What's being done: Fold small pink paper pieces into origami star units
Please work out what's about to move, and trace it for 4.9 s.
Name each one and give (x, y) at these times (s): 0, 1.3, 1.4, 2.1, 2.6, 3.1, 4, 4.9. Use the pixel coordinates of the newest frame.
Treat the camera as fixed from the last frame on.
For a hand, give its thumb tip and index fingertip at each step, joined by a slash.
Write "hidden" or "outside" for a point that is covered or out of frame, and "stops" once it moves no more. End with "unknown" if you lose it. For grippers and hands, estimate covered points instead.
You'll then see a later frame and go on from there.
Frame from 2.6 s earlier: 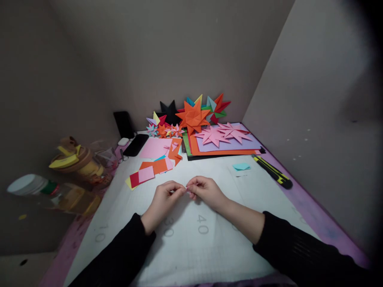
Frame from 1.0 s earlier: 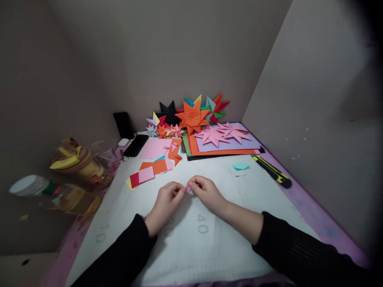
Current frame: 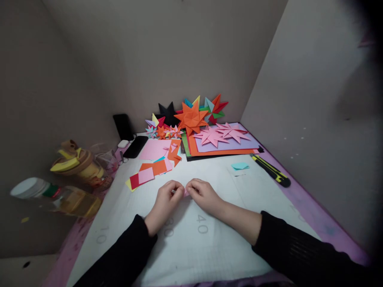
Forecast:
right hand: (189, 189)/(188, 194) (189, 188)/(191, 193) (189, 187)/(191, 192) (192, 183)/(193, 187) (188, 186)/(187, 189) (191, 183)/(192, 187) (190, 186)/(189, 186) (188, 188)/(185, 189)

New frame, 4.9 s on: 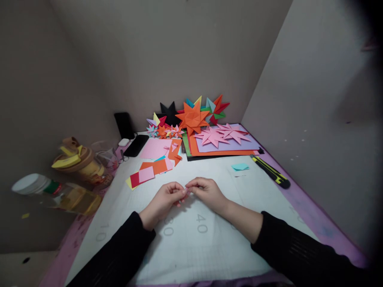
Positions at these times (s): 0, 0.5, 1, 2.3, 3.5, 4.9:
small folded pink origami unit: (186, 189) (187, 190) (187, 187) (183, 184) (156, 148) (157, 148)
small pink paper square: (146, 174) (146, 174) (146, 174) (146, 174) (146, 174) (168, 165)
left hand: (188, 191)/(185, 195) (188, 191)/(185, 194) (182, 187)/(181, 192) (183, 186)/(182, 192) (176, 201)/(178, 205) (175, 191)/(173, 187)
right hand: (189, 188)/(186, 189) (190, 188)/(187, 190) (192, 180)/(191, 178) (186, 182)/(190, 184) (156, 146)/(156, 145) (173, 166)/(171, 166)

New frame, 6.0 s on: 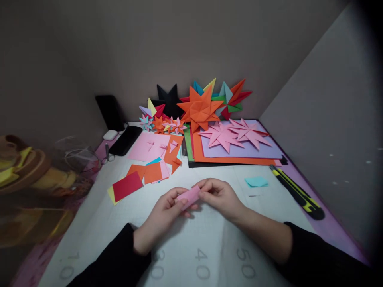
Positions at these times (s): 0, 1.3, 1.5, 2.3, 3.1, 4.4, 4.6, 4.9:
small pink paper square: (189, 197) (193, 197) (194, 196) (192, 195) (190, 198) (196, 199) stops
left hand: (189, 198)/(193, 195) (188, 199)/(184, 206) (188, 199)/(183, 205) (189, 201)/(185, 202) (186, 199)/(173, 198) (189, 201)/(191, 205) stops
right hand: (199, 194)/(203, 197) (201, 193)/(211, 193) (201, 193)/(212, 192) (201, 190)/(211, 192) (202, 193)/(212, 195) (195, 202)/(199, 192) (195, 204)/(196, 193) (196, 202)/(200, 191)

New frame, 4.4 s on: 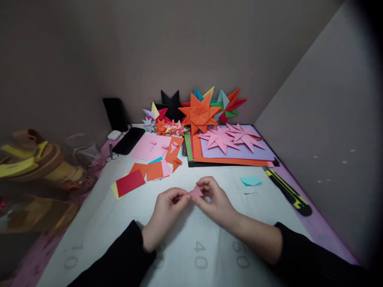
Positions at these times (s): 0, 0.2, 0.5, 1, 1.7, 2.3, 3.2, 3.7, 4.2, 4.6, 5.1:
small pink paper square: (195, 193) (195, 193) (195, 192) (195, 193) (187, 189) (191, 197) (195, 192) (190, 188) (192, 191) (195, 196) (192, 200)
left hand: (189, 195)/(190, 199) (189, 196)/(191, 200) (189, 195)/(189, 201) (188, 196)/(188, 202) (182, 191)/(181, 198) (189, 200)/(188, 205) (190, 196)/(189, 203) (180, 192)/(181, 194) (178, 193)/(182, 193) (182, 198)/(187, 194) (190, 204)/(189, 189)
right hand: (195, 196)/(198, 187) (195, 198)/(195, 187) (196, 196)/(199, 186) (192, 198)/(194, 181) (201, 187)/(202, 178) (198, 197)/(195, 189) (194, 195)/(198, 180) (202, 184)/(206, 178) (202, 189)/(203, 180) (200, 190)/(203, 182) (200, 193)/(198, 186)

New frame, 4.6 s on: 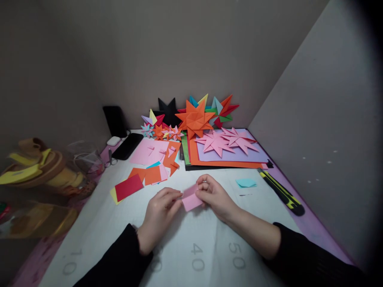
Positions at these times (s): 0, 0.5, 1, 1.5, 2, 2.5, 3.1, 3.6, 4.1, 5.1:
small pink paper square: (191, 199) (189, 203) (186, 197) (185, 192) (189, 189) (189, 190) (189, 189) (188, 194) stops
left hand: (179, 200)/(183, 197) (187, 206)/(185, 192) (186, 199)/(185, 195) (185, 198)/(183, 193) (186, 202)/(179, 188) (189, 201)/(185, 200) (189, 200)/(183, 201) (190, 200)/(179, 192) (193, 201)/(180, 194) (191, 201)/(182, 196)
right hand: (196, 193)/(199, 184) (196, 196)/(194, 189) (195, 203)/(187, 205) (190, 200)/(189, 200) (192, 194)/(197, 196) (192, 195)/(196, 198) (194, 195)/(196, 198) (193, 196)/(198, 191) (192, 196)/(200, 185) (194, 196)/(196, 199)

